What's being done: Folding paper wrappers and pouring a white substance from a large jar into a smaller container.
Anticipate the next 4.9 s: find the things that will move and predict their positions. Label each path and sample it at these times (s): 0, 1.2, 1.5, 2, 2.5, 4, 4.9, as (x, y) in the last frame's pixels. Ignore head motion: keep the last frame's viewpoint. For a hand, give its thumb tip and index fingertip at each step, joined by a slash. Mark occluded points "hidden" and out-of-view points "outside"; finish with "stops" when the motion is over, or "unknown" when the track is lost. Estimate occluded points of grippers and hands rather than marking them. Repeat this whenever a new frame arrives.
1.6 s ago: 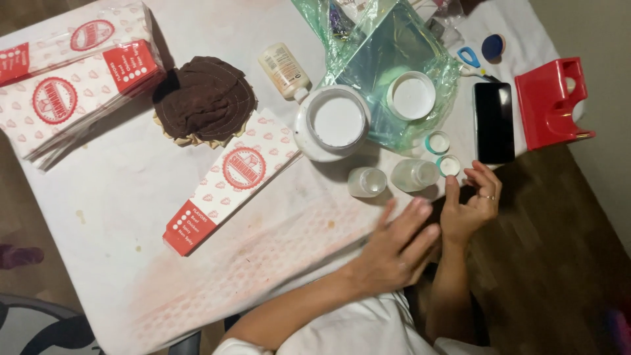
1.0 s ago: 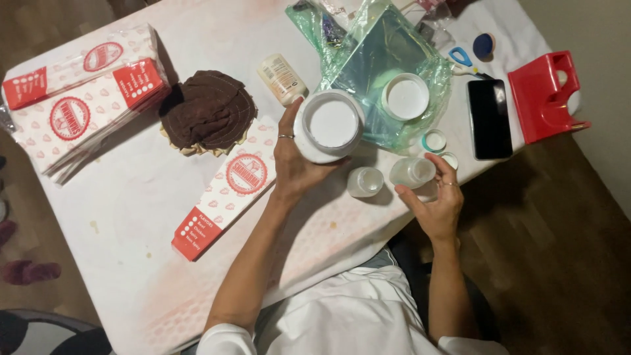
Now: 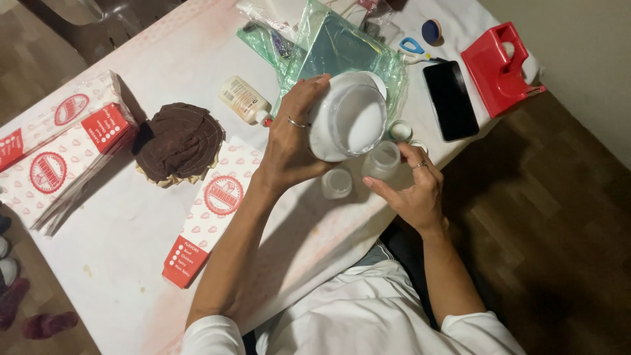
large white plastic jar: (347, 116) (367, 120) (370, 118) (378, 116) stops
small translucent bottle: (382, 162) (383, 171) (383, 172) (384, 173) (386, 174) (375, 172) (372, 175)
left hand: (358, 146)/(325, 82) (370, 138)/(349, 84) (370, 134)/(352, 80) (378, 130)/(359, 78) (379, 125)/(364, 76) (377, 125)/(362, 78) (386, 134)/(363, 82)
right hand: (367, 179)/(395, 149) (368, 184)/(399, 154) (368, 185)/(398, 158) (369, 186)/(400, 162) (369, 186)/(400, 158) (362, 188)/(390, 169) (362, 193)/(386, 159)

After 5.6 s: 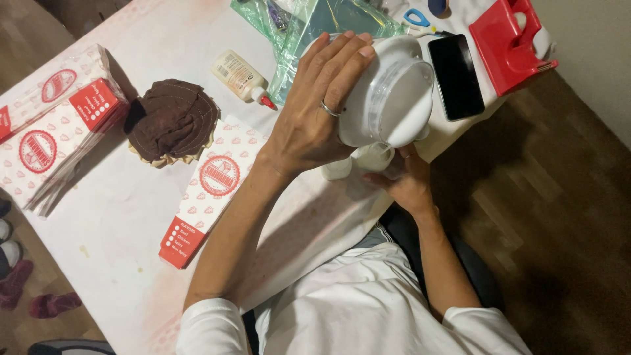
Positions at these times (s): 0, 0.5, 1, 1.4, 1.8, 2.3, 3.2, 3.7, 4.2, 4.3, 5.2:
small translucent bottle: (337, 169) (337, 169) (337, 169) (337, 169) (337, 169) (337, 169) (337, 169) (336, 171) (392, 198) (409, 193) (443, 185)
left hand: (389, 113)/(365, 55) (395, 126)/(363, 61) (394, 127)/(362, 63) (393, 128)/(362, 62) (392, 130)/(359, 63) (392, 129)/(358, 61) (397, 135)/(359, 61) (395, 132)/(358, 60) (394, 130)/(356, 60) (396, 132)/(355, 60) (390, 116)/(363, 59)
right hand: (363, 178)/(390, 139) (364, 177)/(390, 139) (364, 177)/(391, 139) (364, 177)/(390, 139) (364, 176)/(391, 139) (364, 176)/(389, 140) (331, 196)/(362, 165) (323, 179)/(351, 157) (385, 212)/(408, 183) (401, 210)/(429, 180) (432, 199)/(463, 171)

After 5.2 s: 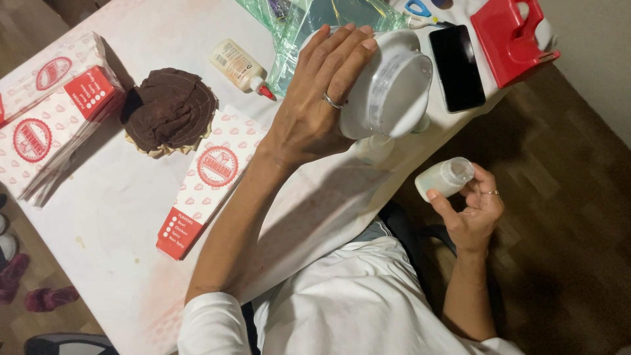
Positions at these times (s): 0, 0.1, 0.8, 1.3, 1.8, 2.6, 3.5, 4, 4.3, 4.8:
small translucent bottle: (444, 178) (443, 179) (441, 178) (440, 179) (438, 178) (433, 177) (425, 175) stops
left hand: (392, 107)/(366, 46) (395, 113)/(366, 45) (390, 103)/(367, 46) (391, 103)/(364, 45) (397, 125)/(357, 43) (391, 126)/(352, 48) (395, 132)/(353, 50) (393, 130)/(351, 52) (394, 130)/(353, 51) (394, 121)/(356, 52)
right hand: (432, 192)/(464, 165) (432, 193)/(463, 165) (429, 192)/(461, 165) (429, 192)/(460, 165) (427, 192)/(457, 165) (421, 191)/(450, 164) (413, 189)/(441, 162) stops

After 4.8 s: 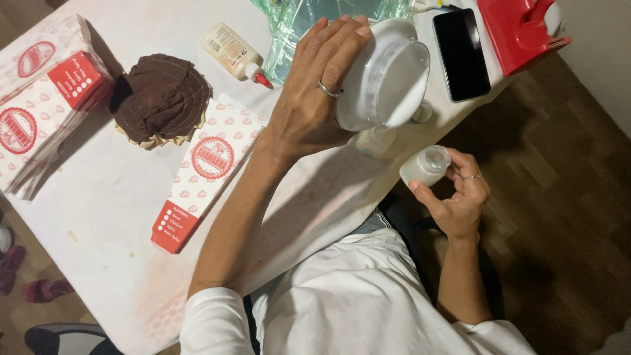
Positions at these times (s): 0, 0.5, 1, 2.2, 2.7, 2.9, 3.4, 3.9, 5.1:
left hand: (398, 112)/(360, 37) (395, 105)/(363, 39) (391, 99)/(362, 39) (396, 119)/(361, 44) (386, 118)/(353, 43) (385, 118)/(348, 43) (383, 117)/(348, 42) (388, 119)/(348, 43) (389, 117)/(351, 43)

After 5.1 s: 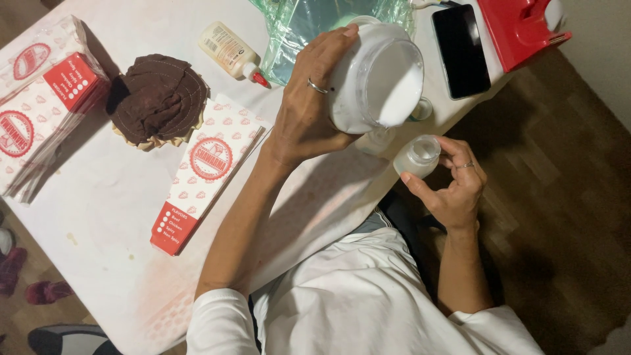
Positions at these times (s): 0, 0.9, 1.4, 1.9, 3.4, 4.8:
large white plastic jar: (374, 77) (376, 76) (380, 76) (381, 75) (395, 91) (402, 93)
small translucent bottle: (417, 157) (417, 155) (414, 156) (408, 154) (398, 162) (399, 163)
left hand: (386, 115)/(346, 41) (386, 115)/(347, 39) (389, 115)/(352, 37) (397, 112)/(358, 34) (391, 98)/(392, 49) (397, 105)/(396, 50)
right hand: (405, 172)/(432, 141) (404, 171)/(432, 139) (402, 171)/(429, 139) (392, 169)/(421, 139) (386, 177)/(417, 143) (388, 177)/(419, 143)

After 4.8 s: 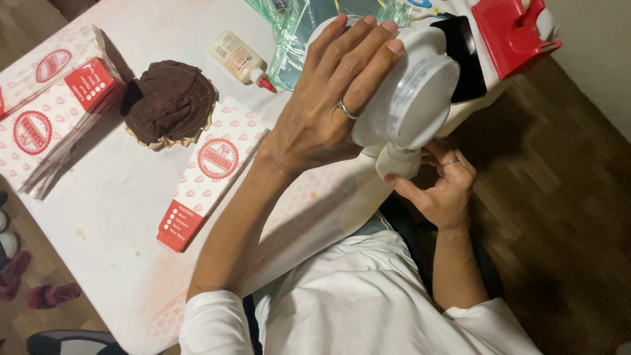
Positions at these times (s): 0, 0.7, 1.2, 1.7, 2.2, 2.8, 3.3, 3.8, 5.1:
large white plastic jar: (399, 89) (389, 92) (365, 99) (338, 109) (327, 112) (326, 113) (333, 113) (335, 112) (342, 108)
small translucent bottle: (398, 162) (390, 162) (375, 163) (357, 164) (348, 164) (346, 164) (349, 162) stops
left hand: (394, 101)/(393, 49) (387, 112)/(382, 53) (365, 112)/(354, 64) (346, 128)/(324, 77) (335, 131)/(311, 83) (339, 135)/(311, 86) (341, 130)/(319, 85) (336, 120)/(323, 85) (346, 130)/(330, 79)
right hand: (388, 176)/(417, 142) (379, 175)/(411, 143) (365, 175)/(396, 156) (349, 176)/(376, 158) (338, 173)/(369, 159) (333, 169)/(364, 157) (342, 170)/(380, 152) (345, 167)/(387, 152) (354, 175)/(387, 156)

